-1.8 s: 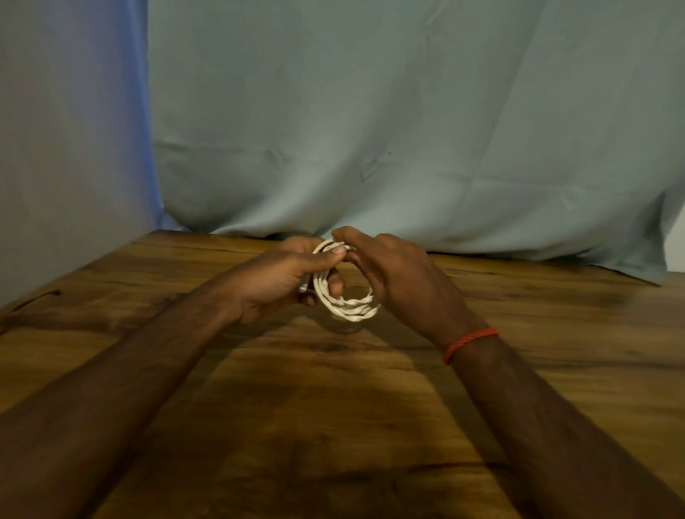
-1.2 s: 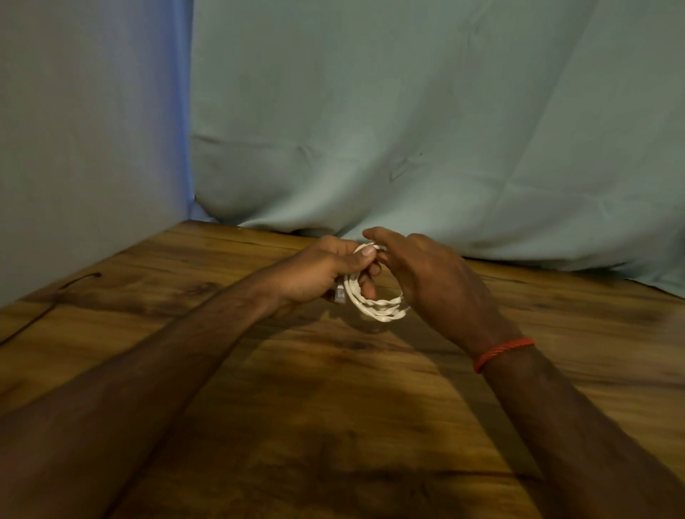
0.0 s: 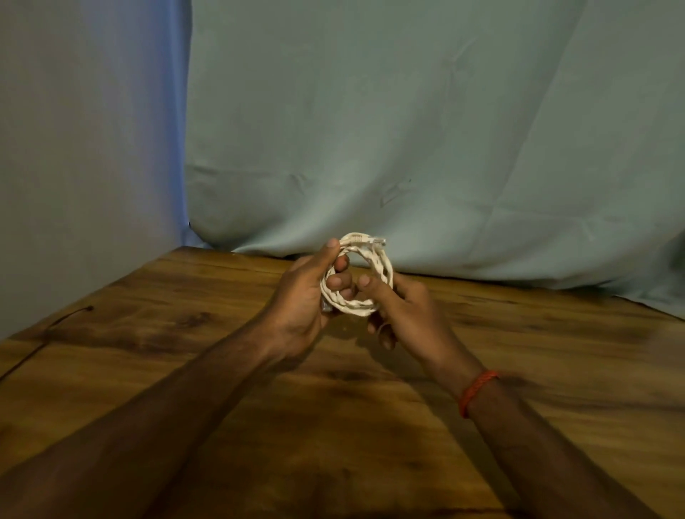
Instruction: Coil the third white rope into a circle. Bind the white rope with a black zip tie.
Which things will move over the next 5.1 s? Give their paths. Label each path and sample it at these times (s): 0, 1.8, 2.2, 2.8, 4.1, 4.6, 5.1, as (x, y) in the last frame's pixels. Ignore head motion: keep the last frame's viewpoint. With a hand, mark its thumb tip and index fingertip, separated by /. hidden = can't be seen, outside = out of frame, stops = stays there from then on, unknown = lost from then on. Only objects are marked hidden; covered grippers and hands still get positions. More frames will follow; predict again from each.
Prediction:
coiled white rope: (358, 275) (341, 275) (355, 289) (346, 291) (319, 274) (324, 262) (328, 263)
black zip tie: (45, 340) outside outside (290, 190) (365, 346) (299, 279) (327, 279)
left hand: (338, 241)/(346, 269) (320, 239)/(340, 268) (334, 256)/(342, 286) (339, 259)/(345, 281) (311, 247)/(323, 263) (319, 260)/(327, 282) (315, 243)/(332, 266)
right hand: (360, 276)/(354, 286) outside (13, 392)/(17, 387) (309, 204)/(314, 204) (329, 278)/(347, 299) (315, 277)/(314, 286) (338, 282)/(342, 296)

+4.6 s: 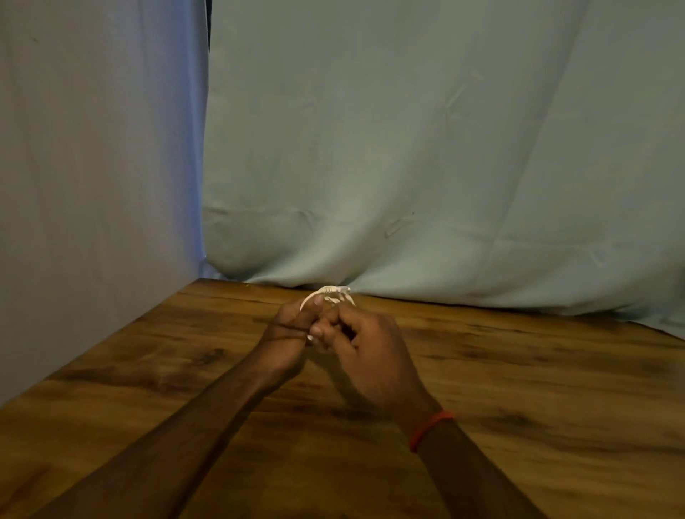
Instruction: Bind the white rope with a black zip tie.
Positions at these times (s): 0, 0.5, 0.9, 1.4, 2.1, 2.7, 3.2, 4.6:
coiled white rope: (327, 302) (329, 308) (332, 304) (314, 308) (320, 317) (322, 318) (325, 315) (325, 321)
black zip tie: (300, 330) (328, 325) (333, 325) (382, 425) (384, 417) (367, 406) (344, 394) (330, 395)
left hand: (323, 301)/(331, 320) (317, 288)/(333, 311) (312, 276)/(325, 298) (291, 277)/(304, 291) (303, 283)/(309, 296) (305, 288)/(322, 297) (311, 283)/(318, 317) (308, 287)/(308, 270)
right hand: (316, 324)/(316, 331) (340, 325)/(343, 338) (338, 323)/(340, 336) (327, 337)/(339, 349) (334, 334)/(349, 352) (323, 320)/(332, 342) (322, 327)/(324, 320) (320, 324)/(341, 293)

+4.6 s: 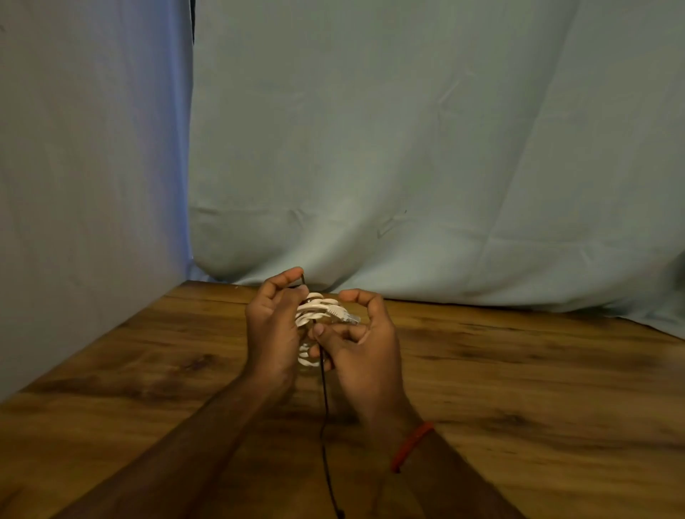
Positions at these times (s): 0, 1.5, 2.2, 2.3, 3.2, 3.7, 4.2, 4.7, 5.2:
coiled white rope: (319, 324) (294, 338) (302, 348) (306, 349) (319, 357) (318, 360) (321, 373) (319, 385) (334, 379)
black zip tie: (325, 401) (333, 316) (343, 353) (346, 358) (351, 377) (340, 376) (328, 351) (372, 315) (397, 308)
left hand: (300, 289)/(300, 272) (293, 289)/(303, 286) (311, 299)/(320, 295) (315, 301)/(324, 296) (335, 313)/(344, 303) (336, 310)/(343, 305) (340, 309)/(351, 311) (342, 334)/(356, 345) (359, 322)/(362, 342)
right hand: (314, 327)/(336, 295) (388, 279)/(381, 275) (375, 289)/(384, 285) (370, 292)/(380, 287) (355, 304)/(359, 300) (351, 310)/(350, 303) (348, 307)/(348, 309) (421, 268)/(419, 274) (465, 273)/(455, 280)

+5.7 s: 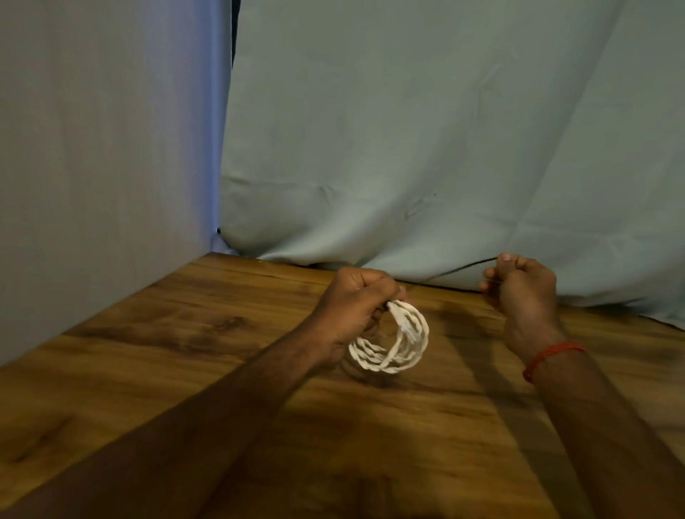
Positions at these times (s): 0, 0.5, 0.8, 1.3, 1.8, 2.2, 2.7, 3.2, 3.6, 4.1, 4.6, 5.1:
coiled white rope: (390, 337) (363, 309) (370, 311) (367, 309) (366, 311) (363, 306) (353, 300) (359, 302) (363, 303) (358, 301) (366, 309) (369, 303)
black zip tie: (444, 274) (353, 210) (339, 213) (330, 214) (315, 213) (317, 219) (300, 217) (304, 220) (298, 226) (304, 231) (317, 226) (319, 206)
left hand: (398, 286)/(403, 307) (355, 267)/(362, 277) (362, 274)/(366, 286) (361, 269)/(366, 285) (358, 270)/(378, 277) (352, 267)/(358, 290) (339, 270)/(338, 285) (350, 269)/(353, 285) (358, 274)/(373, 286) (349, 273)/(359, 286) (353, 276)/(362, 292) (353, 261)/(363, 282)
right hand: (505, 251)/(495, 259) (376, 263)/(360, 284) (388, 264)/(376, 282) (379, 271)/(371, 256) (372, 289)/(370, 268) (373, 282)/(374, 258) (359, 295)/(366, 267) (369, 298)/(374, 275) (367, 294)/(369, 260) (341, 301)/(359, 262) (349, 345)/(364, 273) (346, 339)/(364, 265)

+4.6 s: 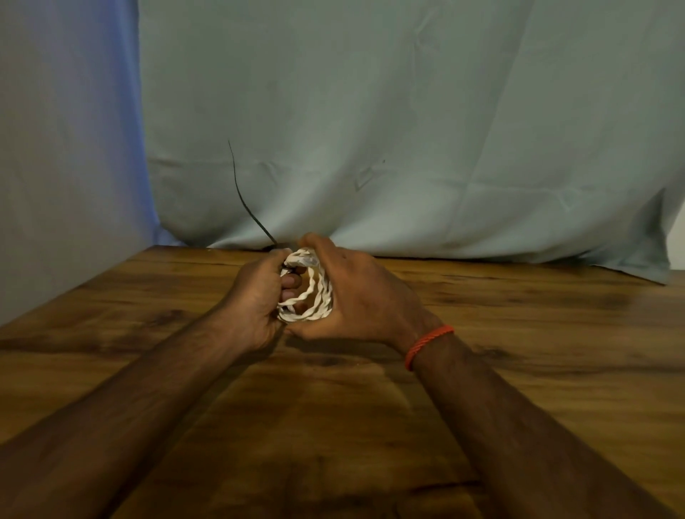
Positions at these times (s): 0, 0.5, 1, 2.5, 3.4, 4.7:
coiled white rope: (305, 286) (305, 278) (305, 285) (333, 303) (312, 293) (349, 296)
black zip tie: (243, 201) (240, 178) (247, 170) (370, 209) (350, 214) (393, 184)
left hand: (292, 253)/(300, 268) (289, 236)/(300, 257) (287, 229)/(301, 263) (333, 250)/(332, 232) (302, 235)/(303, 265) (349, 258)/(356, 263)
right hand: (284, 325)/(297, 247) (278, 319)/(293, 238) (310, 242)/(307, 244) (349, 242)/(345, 256) (313, 251)/(307, 268) (381, 204)/(370, 210)

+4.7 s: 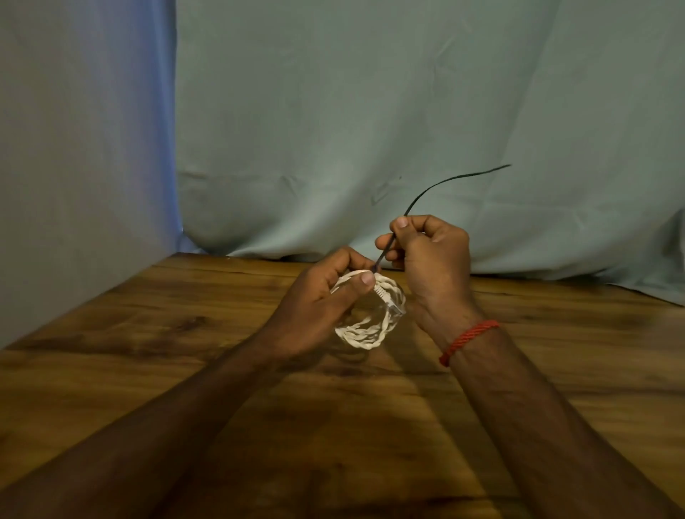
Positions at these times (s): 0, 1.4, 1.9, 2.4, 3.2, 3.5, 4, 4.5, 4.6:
coiled white rope: (368, 309) (345, 290) (326, 279) (346, 278) (323, 263) (319, 265) (325, 275) (344, 307) (352, 311)
black zip tie: (412, 203) (366, 262) (327, 268) (327, 266) (328, 261) (342, 283) (367, 295) (352, 270) (360, 273)
left hand: (369, 273)/(375, 278) (341, 252)/(342, 258) (323, 247)/(326, 253) (341, 259)/(339, 254) (316, 235)/(318, 234) (307, 235)/(308, 236) (317, 240)/(315, 253) (345, 266)/(342, 269) (355, 271)/(352, 281)
right hand: (400, 221)/(389, 227) (367, 226)/(368, 247) (320, 271)/(334, 280) (328, 299)/(313, 290) (326, 265)/(335, 296) (327, 261)/(333, 291) (337, 253)/(347, 274) (353, 236)/(339, 243) (362, 234)/(352, 243)

